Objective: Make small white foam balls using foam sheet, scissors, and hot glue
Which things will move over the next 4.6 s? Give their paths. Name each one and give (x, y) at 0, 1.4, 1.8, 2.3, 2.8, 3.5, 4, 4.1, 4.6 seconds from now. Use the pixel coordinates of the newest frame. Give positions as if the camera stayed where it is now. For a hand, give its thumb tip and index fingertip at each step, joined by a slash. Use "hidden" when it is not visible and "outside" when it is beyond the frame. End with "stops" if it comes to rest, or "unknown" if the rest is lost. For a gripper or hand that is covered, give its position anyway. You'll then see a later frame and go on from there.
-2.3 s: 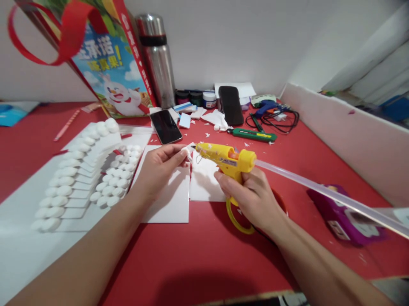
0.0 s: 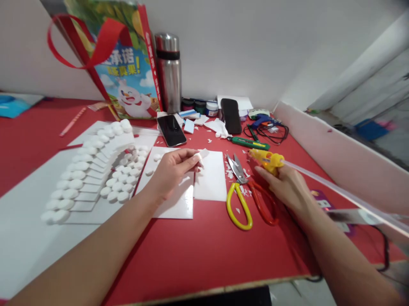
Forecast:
small white foam ball: (200, 156) (206, 161) (205, 162) (206, 163) (206, 163) (205, 162) (205, 162) stops
left hand: (205, 157)/(203, 158) (209, 161)/(210, 164) (209, 162)/(209, 164) (209, 163)/(208, 166) (211, 163)/(208, 167) (210, 161)/(207, 165) (212, 164)/(206, 165) (213, 164)/(205, 165) (216, 169)/(203, 167)
right hand: (255, 168)/(268, 178) (218, 165)/(210, 158) (217, 162)/(212, 159) (215, 161)/(211, 160) (217, 160)/(213, 168) (217, 163)/(208, 165) (213, 166)/(203, 162) (213, 167)/(203, 162) (214, 171)/(200, 164)

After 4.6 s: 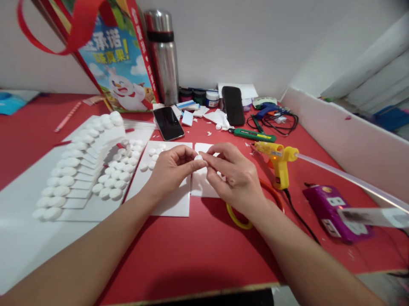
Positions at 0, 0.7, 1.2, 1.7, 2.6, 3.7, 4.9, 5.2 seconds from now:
small white foam ball: (199, 159) (199, 158) (204, 159) (206, 157) (204, 156) (204, 157) (206, 165) (201, 158)
left hand: (212, 163)/(199, 161) (209, 163)/(200, 159) (209, 165)/(204, 156) (210, 164)/(209, 152) (207, 158)/(207, 150) (205, 155)/(209, 155) (205, 160)/(207, 160) (202, 156)/(202, 158)
right hand: (211, 166)/(195, 158) (213, 166)/(198, 160) (211, 154)/(221, 162) (203, 158)/(215, 163) (206, 158)/(212, 158) (211, 160)/(208, 161) (211, 156)/(210, 159) (214, 161)/(200, 157)

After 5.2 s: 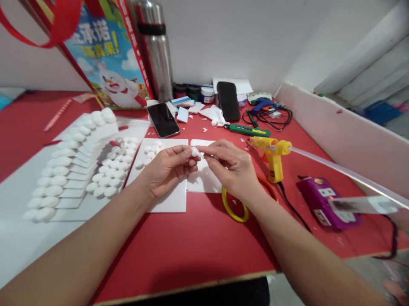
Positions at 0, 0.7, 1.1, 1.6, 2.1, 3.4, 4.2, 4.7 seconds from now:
small white foam ball: (196, 153) (202, 154) (204, 151) (209, 156) (210, 157) (216, 165) (209, 159) (207, 157)
scissors with yellow and red handles: (225, 194) (238, 174) (251, 186) (242, 192) (230, 190) (253, 191) (250, 192) (235, 196)
left hand: (197, 151)/(197, 154) (206, 160)/(205, 149) (203, 157)/(201, 146) (208, 160)/(204, 152) (210, 162)/(207, 154) (216, 168)/(213, 161) (210, 163)/(207, 155) (207, 163)/(205, 154)
right hand: (210, 156)/(195, 152) (240, 190)/(245, 179) (251, 195)/(252, 184) (221, 220)/(240, 175) (211, 219)/(228, 178) (240, 201)/(245, 188) (233, 206)/(245, 180) (214, 223)/(232, 180)

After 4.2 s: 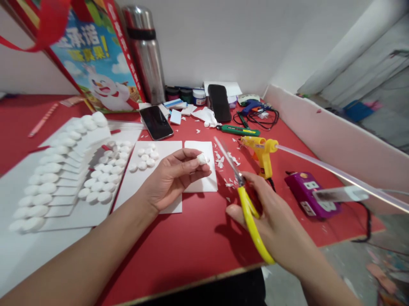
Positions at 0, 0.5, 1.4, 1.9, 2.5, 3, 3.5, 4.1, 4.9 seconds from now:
small white foam ball: (203, 159) (200, 157) (208, 166) (207, 168) (206, 166) (209, 171) (206, 166) (206, 162) (206, 162)
scissors with yellow and red handles: (242, 189) (228, 193) (251, 182) (232, 161) (243, 161) (236, 165) (233, 177) (230, 190) (228, 191)
left hand: (203, 163)/(200, 155) (201, 163)/(199, 154) (208, 168)/(204, 161) (211, 171)/(206, 163) (208, 167)/(205, 161) (213, 174)/(210, 168) (206, 169)/(205, 160) (205, 166)/(203, 158) (205, 166)/(205, 156)
right hand: (226, 202)/(237, 177) (209, 220)/(226, 178) (230, 187)/(238, 171) (208, 170)/(221, 155) (221, 166)/(233, 155) (213, 173)/(224, 159) unknown

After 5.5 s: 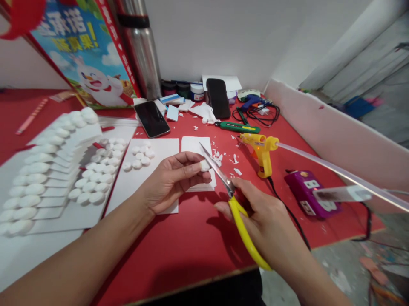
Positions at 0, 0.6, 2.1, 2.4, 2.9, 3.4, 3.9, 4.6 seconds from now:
scissors with yellow and red handles: (232, 195) (243, 189) (230, 198) (241, 193) (248, 189) (231, 193) (229, 192) (229, 196)
left hand: (205, 166)/(202, 160) (200, 166)/(202, 154) (205, 170)/(204, 168) (204, 170)/(205, 162) (204, 168)/(200, 160) (208, 170)/(202, 159) (207, 171)/(202, 159) (208, 170)/(199, 160)
right hand: (219, 200)/(228, 184) (221, 202)/(237, 174) (213, 211)/(228, 182) (224, 199)/(237, 183) (229, 196)/(242, 176) (207, 211)/(228, 180) (209, 205)/(227, 177) (209, 209)/(226, 182)

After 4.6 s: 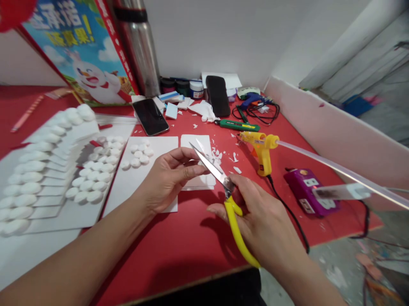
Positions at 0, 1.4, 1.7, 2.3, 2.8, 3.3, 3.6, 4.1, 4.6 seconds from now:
yellow hot glue gun: (261, 144) (261, 144) (261, 144) (261, 144) (261, 144) (261, 144) (261, 144) (279, 143) (258, 173)
small white foam ball: (206, 162) (193, 155) (193, 154) (194, 156) (195, 158) (194, 157) (195, 161) (193, 157) (192, 155)
scissors with yellow and red handles: (229, 195) (228, 180) stops
left hand: (207, 168)/(199, 158) (198, 157)/(194, 150) (196, 153)/(192, 149) (198, 159)/(197, 152) (198, 160)/(198, 155) (196, 161)/(198, 151) (197, 165)/(201, 152) (196, 160)/(196, 152) (195, 159)/(192, 152)
right hand: (209, 208)/(226, 180) (199, 157)/(192, 158) (199, 155)/(195, 154) (200, 157)/(199, 158) (204, 155)/(204, 161) (268, 168)/(278, 161) (254, 156)/(262, 161) (258, 152)/(261, 151) (237, 181)/(240, 198)

